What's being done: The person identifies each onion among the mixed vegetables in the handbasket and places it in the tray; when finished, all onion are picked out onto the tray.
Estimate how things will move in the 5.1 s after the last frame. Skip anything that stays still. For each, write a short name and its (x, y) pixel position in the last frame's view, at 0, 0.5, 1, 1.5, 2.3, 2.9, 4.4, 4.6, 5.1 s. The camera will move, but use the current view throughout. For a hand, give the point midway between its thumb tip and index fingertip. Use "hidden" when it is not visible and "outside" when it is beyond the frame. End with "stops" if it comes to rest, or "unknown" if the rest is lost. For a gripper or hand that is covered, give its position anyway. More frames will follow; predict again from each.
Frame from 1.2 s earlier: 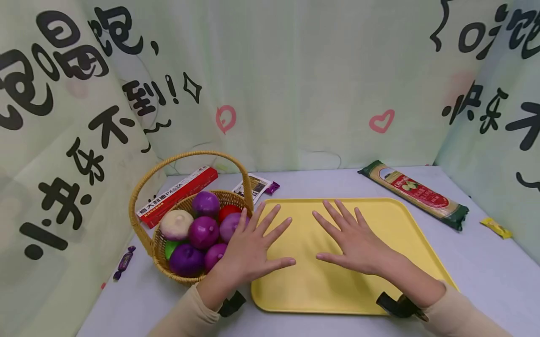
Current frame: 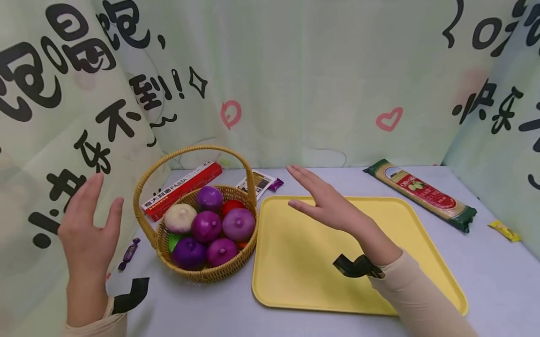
light purple onion: (239, 225) (239, 225) (239, 225) (239, 224) (238, 227) (235, 219) (273, 194) (279, 193) (282, 193)
left hand: (125, 186) (141, 207) (150, 208) (150, 208) unknown
right hand: (295, 185) (260, 183) (242, 210) (244, 222) (242, 226) (239, 220) (279, 192) (285, 190) (289, 190)

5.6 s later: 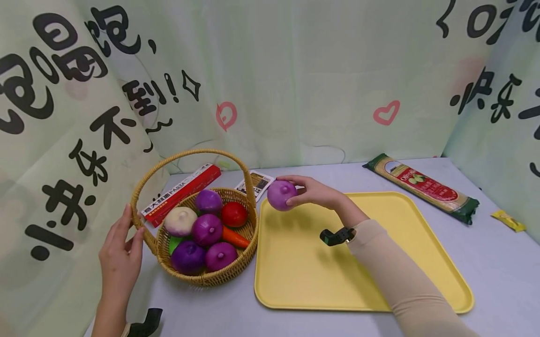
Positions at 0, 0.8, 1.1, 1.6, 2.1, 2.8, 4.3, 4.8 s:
light purple onion: (282, 195) (283, 201) (283, 205) stops
right hand: (289, 191) (290, 197) (290, 199) (290, 202) (291, 201) (295, 197) (270, 179) (250, 181)

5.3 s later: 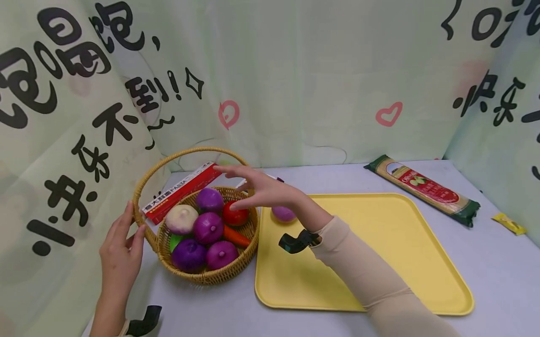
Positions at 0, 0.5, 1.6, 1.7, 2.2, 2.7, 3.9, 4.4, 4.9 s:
right hand: (231, 188) (217, 194) (212, 199) (213, 199) (213, 201) (216, 207) (215, 195) (214, 193) (218, 195)

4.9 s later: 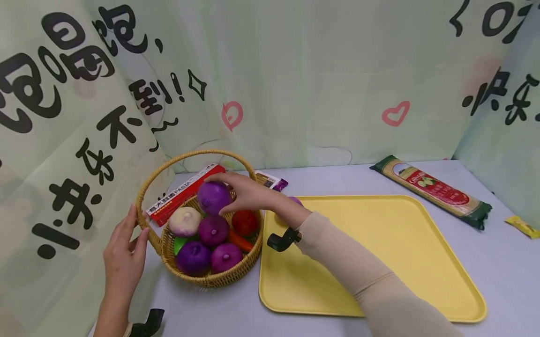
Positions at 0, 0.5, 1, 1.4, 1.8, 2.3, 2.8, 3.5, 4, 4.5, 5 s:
violet onion: (214, 197) (223, 201) (253, 193) (285, 190) (309, 194) (333, 200) (346, 198) (348, 199) (345, 206) (344, 211) (342, 213)
right hand: (221, 197) (230, 201) (260, 192) (289, 188) (312, 192) (337, 197) (350, 196) (353, 197) (352, 202) (351, 206) (349, 208)

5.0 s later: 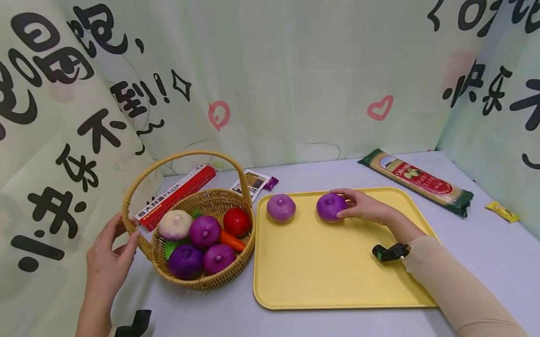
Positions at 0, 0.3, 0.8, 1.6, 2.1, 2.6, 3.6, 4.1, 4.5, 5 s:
right hand: (339, 203) (339, 204) (342, 202) (343, 189) (331, 181) (311, 181) (239, 205) (203, 214) (189, 213) (181, 213)

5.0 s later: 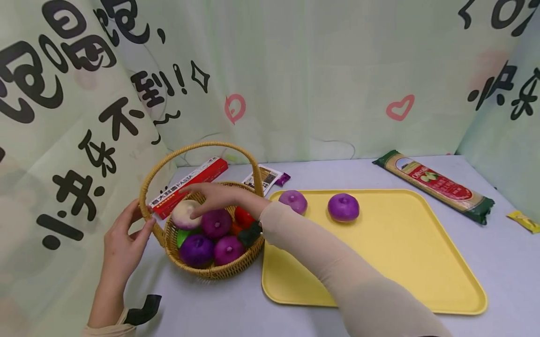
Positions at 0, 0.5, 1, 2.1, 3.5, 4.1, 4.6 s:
white onion: (186, 215) (186, 215) (186, 215) (184, 216) (209, 196) (231, 190) (255, 188)
right hand: (194, 204) (194, 209) (195, 211) (192, 212) (215, 194) (237, 188) (260, 184)

